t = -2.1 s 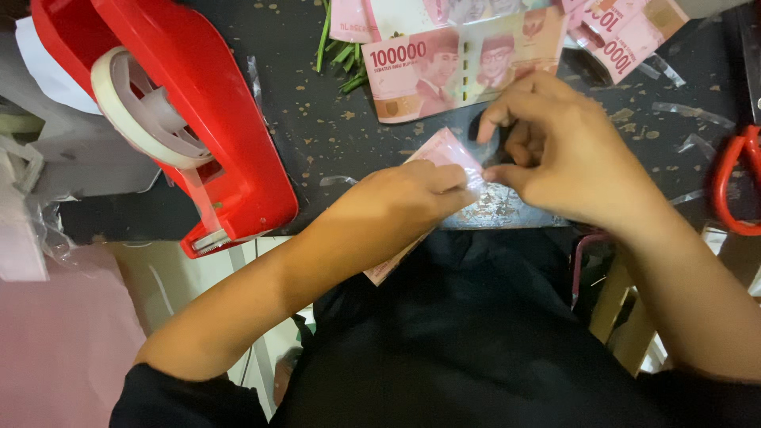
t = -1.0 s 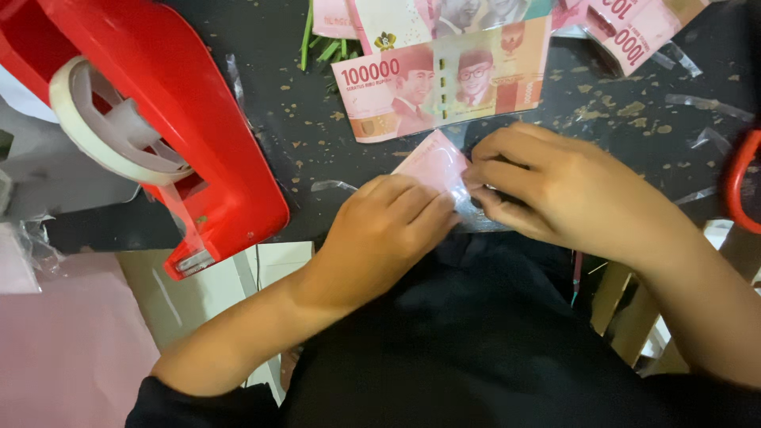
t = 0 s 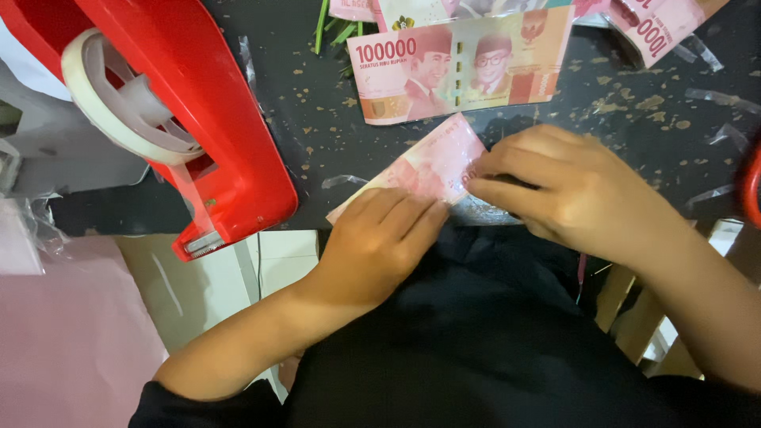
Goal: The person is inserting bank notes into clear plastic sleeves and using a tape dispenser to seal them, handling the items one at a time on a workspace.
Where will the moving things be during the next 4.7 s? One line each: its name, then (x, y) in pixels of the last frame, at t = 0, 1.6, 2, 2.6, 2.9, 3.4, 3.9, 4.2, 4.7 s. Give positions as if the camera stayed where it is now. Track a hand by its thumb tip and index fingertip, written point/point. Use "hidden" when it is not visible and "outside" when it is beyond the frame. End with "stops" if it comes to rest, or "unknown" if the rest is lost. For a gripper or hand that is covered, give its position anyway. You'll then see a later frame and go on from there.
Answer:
pink banknote in clear sleeve: (414, 184) (420, 185) (470, 158) (442, 196) (453, 196) (449, 215) (449, 207) stops
left hand: (436, 214)/(442, 206) (438, 190)/(475, 160) (487, 164)/(492, 106) (474, 183)/(468, 120) (471, 185)/(465, 130) (477, 194)/(430, 101) (467, 185)/(454, 127) (467, 185)/(453, 138) (491, 215)/(449, 133)
right hand: (495, 183)/(475, 184) (500, 138)/(478, 134) (191, 240)/(196, 219) (223, 266)/(251, 284) (284, 348)/(285, 343) (491, 174)/(495, 103) (472, 158)/(485, 87) (473, 159)/(481, 84) (494, 210)/(493, 126)

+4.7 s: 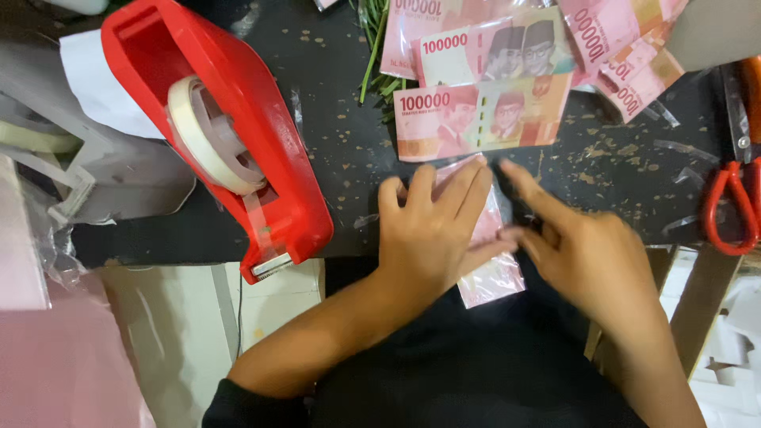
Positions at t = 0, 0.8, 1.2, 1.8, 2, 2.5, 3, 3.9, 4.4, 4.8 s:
pink banknote in clear sleeve: (479, 231) (495, 221) (525, 242) (529, 256) (535, 249) (525, 250) (536, 234) (558, 240) (560, 231) (557, 229)
left hand: (518, 235)/(484, 166) (501, 194)/(507, 184) (499, 221)/(508, 219) (518, 223)/(524, 203) (516, 224)/(523, 194) (510, 232)/(522, 203) (510, 224)/(529, 171) (534, 224)/(533, 164) (526, 223)/(527, 170) (524, 226)/(523, 167)
right hand: (512, 233)/(511, 162) (552, 198)/(540, 193) (558, 213)/(546, 197) (561, 201)/(542, 189) (552, 178)/(536, 179) (465, 249)/(470, 221) (254, 256)/(288, 288) (548, 218)/(546, 215) (539, 196)/(534, 196) (534, 197)/(533, 191)

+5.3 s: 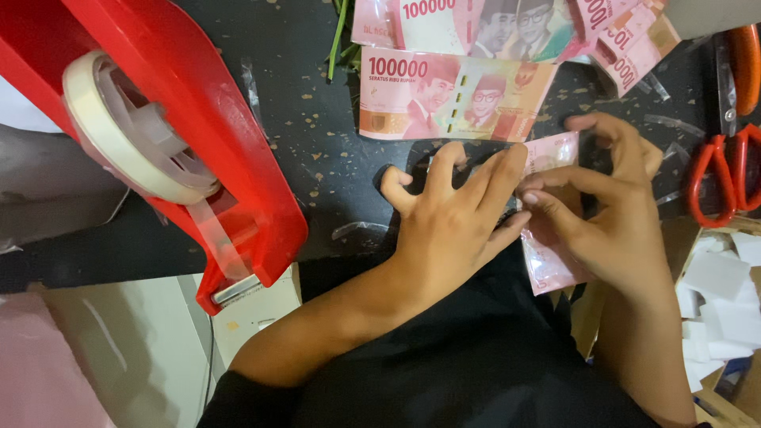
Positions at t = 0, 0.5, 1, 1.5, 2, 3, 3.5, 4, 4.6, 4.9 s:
pink banknote in clear sleeve: (555, 214) (553, 212) (554, 214) (559, 213) (613, 260) (576, 272) (573, 310) outside outside outside
left hand: (525, 197)/(518, 144) (522, 198)/(521, 144) (528, 201)/(523, 144) (538, 203)/(523, 141) (554, 243)/(568, 194) (532, 255)/(538, 243) (509, 258)/(513, 251) outside outside outside
right hand: (527, 193)/(526, 183) (531, 185)/(536, 174) (526, 186)/(573, 155) (543, 207)/(540, 172) (648, 304)/(619, 259) (591, 269)/(584, 257) (618, 301)/(584, 272) outside outside unknown

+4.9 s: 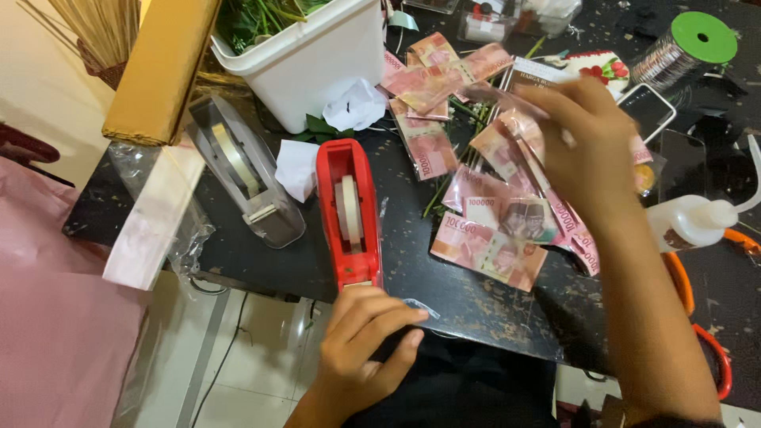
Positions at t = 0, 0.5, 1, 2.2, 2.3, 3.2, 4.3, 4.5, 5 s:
pink banknote in clear sleeve: (523, 105) (506, 315) (494, 318) (523, 342) (523, 336) (531, 318) (534, 286) stops
pink 100000 rupiah banknote: (487, 251) (487, 251) (487, 251) (487, 251) (487, 251) (487, 251) (466, 252) stops
left hand: (419, 329)/(423, 319) (503, 310)/(509, 277) (473, 299)/(476, 296) (518, 311)/(519, 295) (516, 305)/(520, 295) (517, 305)/(517, 275) (516, 297)/(501, 267) (516, 301)/(504, 266) (528, 311)/(493, 266)
right hand: (538, 114)/(519, 102) (540, 319)/(528, 296) (541, 303)/(537, 295) (525, 293)/(525, 283) (525, 302)/(524, 292) (529, 310)/(525, 291) (527, 340)/(524, 331) (528, 342)/(524, 331) (543, 340)/(533, 334)

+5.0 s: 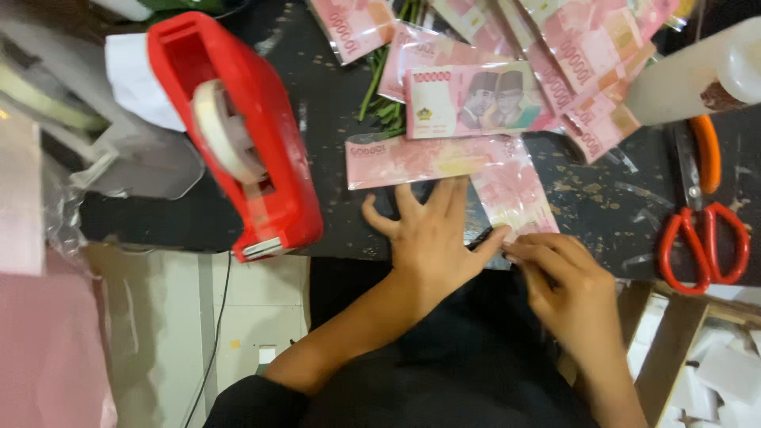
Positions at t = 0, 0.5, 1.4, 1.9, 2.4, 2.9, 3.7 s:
pink 100000 rupiah banknote: (426, 159) (436, 155) (426, 158) (432, 160) (432, 152) (428, 156) (420, 198)
left hand: (506, 229)/(463, 175) (513, 233)/(469, 161) (511, 228)/(470, 170) (507, 207)/(475, 167) (506, 199)/(478, 153) (502, 201)/(471, 171) (474, 241)/(454, 243)
right hand: (525, 261)/(512, 256) (260, 231)/(266, 236) (398, 313)/(387, 314) (527, 236)/(524, 222) (518, 235)/(547, 198) (537, 292)/(552, 253) (531, 240)/(499, 228)

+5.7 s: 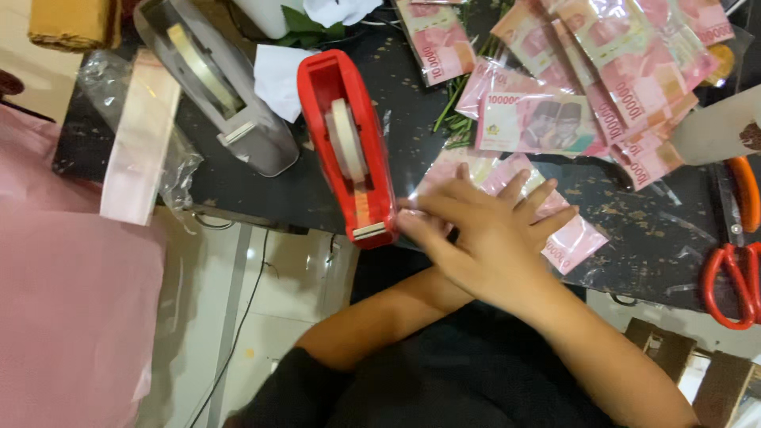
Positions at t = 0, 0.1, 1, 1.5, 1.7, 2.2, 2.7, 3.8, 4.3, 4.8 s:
pink banknote in clear sleeve: (547, 214) (546, 216) (545, 221) (536, 220) (536, 220) (531, 219) (544, 212) (651, 36) (639, 43) (639, 43)
pink 100000 rupiah banknote: (449, 176) (449, 176) (449, 176) (449, 176) (449, 176) (449, 176) (449, 176) (456, 187) (477, 231) (517, 255)
left hand: (470, 221)/(501, 183) (546, 226)/(576, 211) (550, 236)/(561, 202) (554, 231)/(556, 203) (554, 232)/(558, 200) (556, 224)/(568, 206) (560, 203)/(568, 199) (507, 257)/(496, 217) (474, 288)/(489, 278) (480, 265)/(479, 243)
right hand: (411, 223)/(405, 213) (367, 209)/(367, 214) (608, 225)/(596, 231) (600, 233)/(610, 207) (596, 235)/(608, 205) (580, 231)/(604, 209) (626, 242)/(628, 235) (637, 72)/(655, 57) (511, 209)/(499, 180) (596, 248)/(580, 244)

